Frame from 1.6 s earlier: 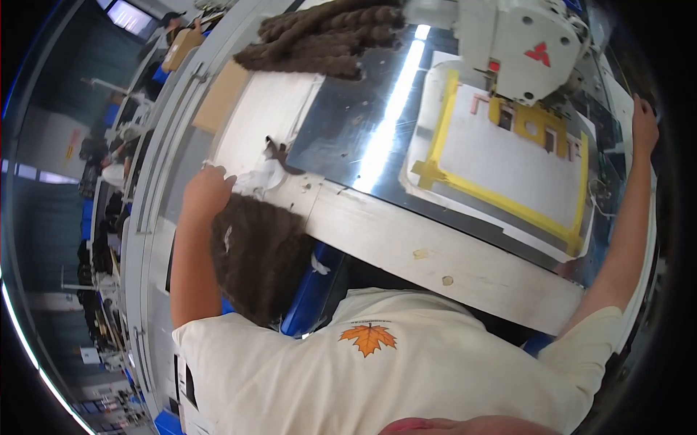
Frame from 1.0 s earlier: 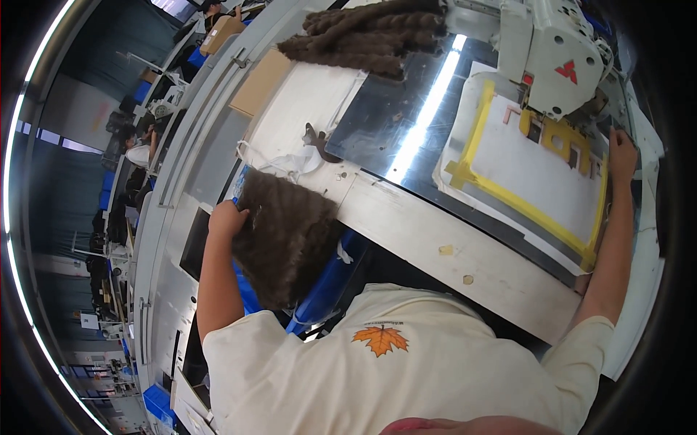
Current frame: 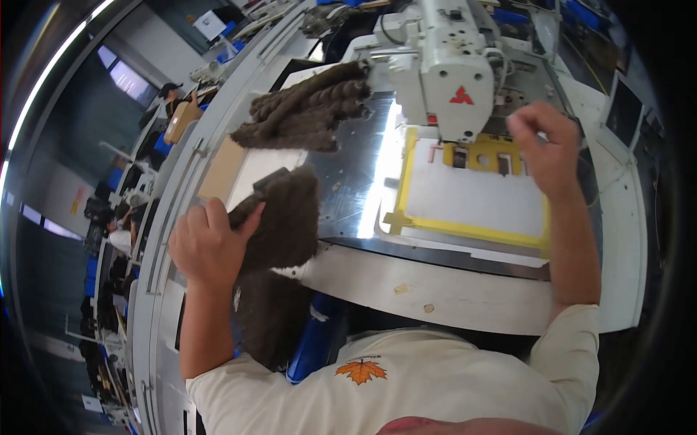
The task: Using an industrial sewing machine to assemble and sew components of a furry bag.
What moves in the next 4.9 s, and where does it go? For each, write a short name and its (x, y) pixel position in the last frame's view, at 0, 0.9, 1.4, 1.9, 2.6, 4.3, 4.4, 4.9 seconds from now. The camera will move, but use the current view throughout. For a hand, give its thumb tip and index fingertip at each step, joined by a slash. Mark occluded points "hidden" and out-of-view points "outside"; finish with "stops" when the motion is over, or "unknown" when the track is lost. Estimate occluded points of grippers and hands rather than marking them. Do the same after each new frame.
brown fur bag panel with silver logo and black straps: (278, 221) (516, 249) (477, 265) (471, 282) (467, 281) (471, 240) stops
left hand: (254, 205)/(215, 221) (449, 218)/(443, 158) (458, 205)/(448, 165) (463, 205)/(469, 173) (425, 160)/(423, 158) (433, 180)/(433, 169) (432, 170)/(431, 161) (427, 172)/(427, 155)
right hand: (511, 124)/(515, 120) (568, 246)/(571, 227) (531, 226)/(530, 203) (517, 226)/(514, 211) (526, 186)/(536, 193) (519, 198)/(523, 186) (518, 188)/(520, 178) (520, 185)/(523, 167)

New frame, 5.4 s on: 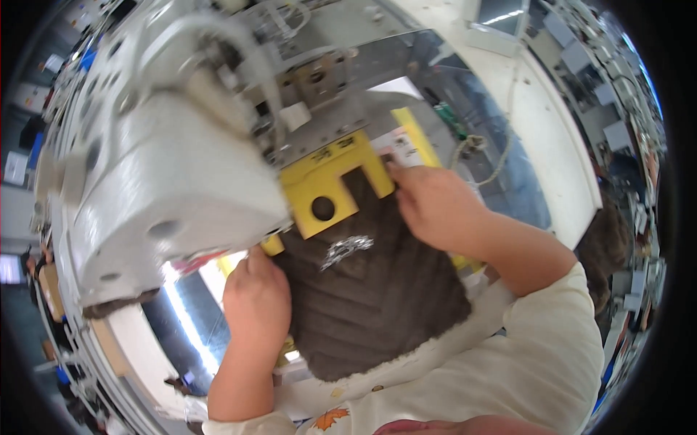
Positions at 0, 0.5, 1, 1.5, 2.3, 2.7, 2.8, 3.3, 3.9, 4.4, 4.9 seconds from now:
brown fur bag panel with silver logo and black straps: (368, 285) (373, 277) (377, 275) (367, 270) (361, 255) (356, 252) (357, 255) (356, 256) (376, 301) stops
twisted brown fur handle: hidden hidden hidden hidden hidden (107, 240) (103, 234) (97, 230) (199, 339) (352, 272) (361, 290)
left hand: (268, 265)/(258, 248) (271, 258)/(257, 232) (270, 256)/(259, 231) (262, 254)/(250, 228) (268, 251)/(252, 229) (107, 248)/(103, 251) (98, 254)/(90, 257) (103, 244)/(100, 247) (310, 339)/(298, 283) (333, 312)/(307, 269) (329, 337)/(303, 284)
right hand: (402, 198)/(392, 172) (408, 186)/(396, 165) (407, 184)/(396, 165) (403, 182)/(392, 167) (401, 177)/(394, 164) (398, 180)/(390, 160) (398, 180)/(391, 159) (400, 186)/(387, 162) (355, 356)/(322, 284) (418, 262)/(419, 232) (390, 289)/(405, 266)

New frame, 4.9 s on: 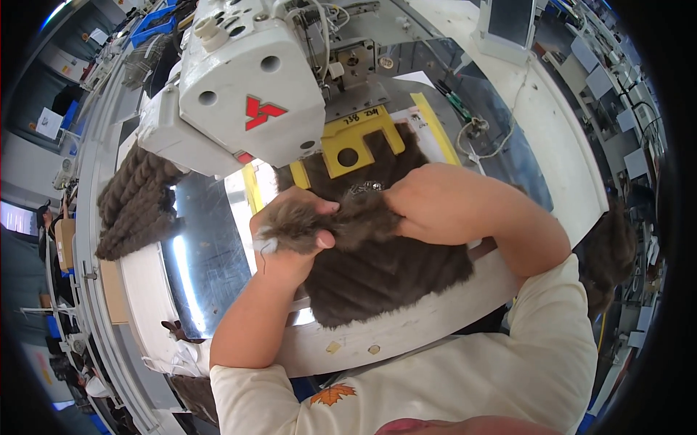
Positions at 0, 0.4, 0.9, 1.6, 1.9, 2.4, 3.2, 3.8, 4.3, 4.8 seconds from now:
twisted brown fur handle: (368, 217) (373, 213) (361, 239) (413, 228) (408, 229) (387, 235) (333, 225) (329, 234) (329, 237) (333, 242)
green-handled thread snips: (454, 101) (454, 101) (454, 101) (446, 89) (418, 95) (368, 193) (366, 216) (371, 218) (375, 219) (374, 229)
left hand: (334, 240)/(320, 206) (304, 252)/(305, 203) (341, 267)/(337, 231) (323, 229)/(332, 201) (325, 222)/(320, 192) (324, 216)/(317, 191) (334, 229)/(332, 204) (333, 234)/(337, 206) (326, 236)/(333, 208) (350, 244)/(338, 215)
right hand: (395, 227)/(409, 212) (398, 225)/(413, 210) (365, 249)/(371, 235) (458, 98)/(460, 99) (425, 101)/(418, 93) (402, 207)/(388, 174) (420, 219)/(403, 204) (414, 240)/(394, 218) (440, 229)/(421, 201) (435, 240)/(416, 217)

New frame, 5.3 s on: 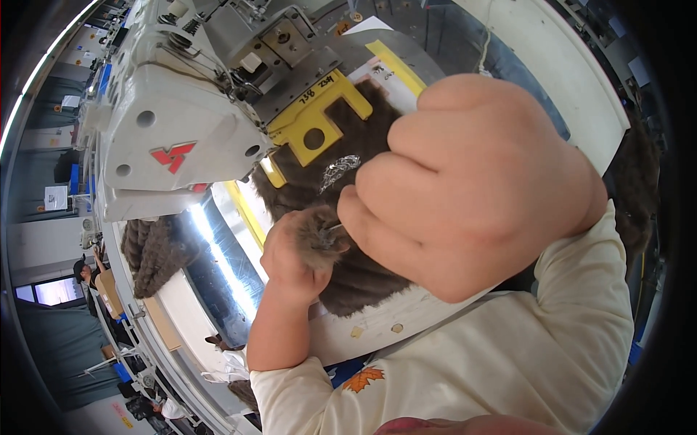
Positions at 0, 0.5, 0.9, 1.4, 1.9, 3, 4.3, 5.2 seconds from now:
twisted brown fur handle: (322, 237) (318, 242) (313, 236) (311, 237) (339, 235) (364, 244) (360, 213) (353, 216)
green-handled thread snips: (334, 226) (335, 234) (335, 240) (326, 224) (318, 211) (413, 64) stops
left hand: (343, 229)/(314, 208) (338, 235)/(323, 216) (314, 237)/(305, 213) (315, 235)/(308, 212) (318, 228)/(309, 211) (319, 197)/(331, 172) (293, 196)/(297, 180) (296, 199)/(299, 180)
right hand: (432, 218)/(397, 195) (410, 240)/(407, 227) (423, 231)/(391, 202) (408, 236)/(406, 222) (377, 190)/(366, 169) (315, 192)/(320, 172) (304, 137)/(306, 129) (326, 167)/(309, 165)

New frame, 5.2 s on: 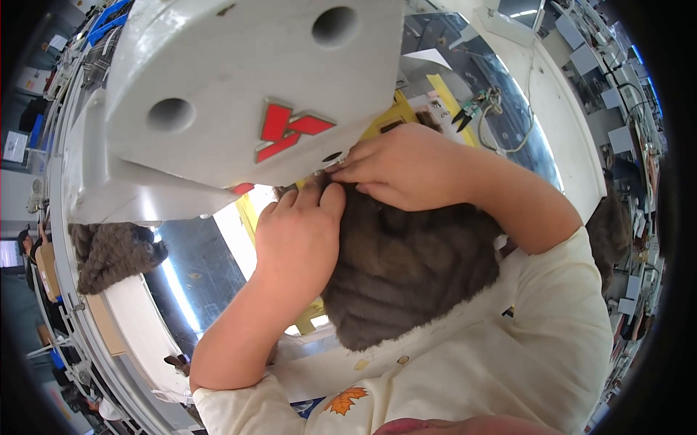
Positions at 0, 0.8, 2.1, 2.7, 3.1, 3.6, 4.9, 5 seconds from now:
twisted brown fur handle: (387, 248) (384, 251) (393, 259) (390, 258) (389, 247) (387, 243) (364, 247) (366, 251)
left hand: (316, 218)/(323, 197) (318, 214)/(322, 201) (333, 247)/(344, 202) (328, 248)/(342, 194) (325, 248)/(339, 181) (315, 229)/(325, 179) (291, 229)/(293, 171) (291, 233)/(296, 174)
right hand: (369, 190)/(346, 183) (368, 190)/(341, 182) (368, 181)/(345, 173) (365, 169)/(345, 165) (360, 154)/(342, 152) (356, 137)/(333, 137) (357, 196)/(354, 196) (358, 199)/(359, 200)

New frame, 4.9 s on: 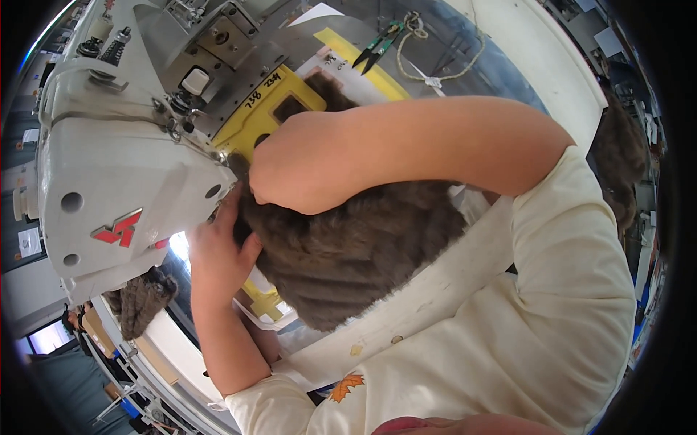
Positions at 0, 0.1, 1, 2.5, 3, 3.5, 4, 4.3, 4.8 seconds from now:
twisted brown fur handle: (321, 234) (324, 238) (343, 237) (352, 236) (307, 224) (328, 277) (314, 290) hidden hidden
left hand: (254, 235)/(236, 184) (255, 238)/(238, 186) (257, 248)/(242, 190) (366, 275)/(318, 244) (307, 250)/(271, 239) (346, 274)/(327, 252) (306, 276)/(292, 253) (291, 272)/(280, 252) (292, 272)/(285, 241)
right hand: (289, 191)/(292, 190) (290, 194)/(297, 192) (299, 240)/(307, 203) (414, 157)/(394, 143) (364, 231)/(344, 173) (386, 254)/(337, 265) (340, 284)/(328, 284) (327, 297)/(320, 280) (322, 278)/(323, 256)

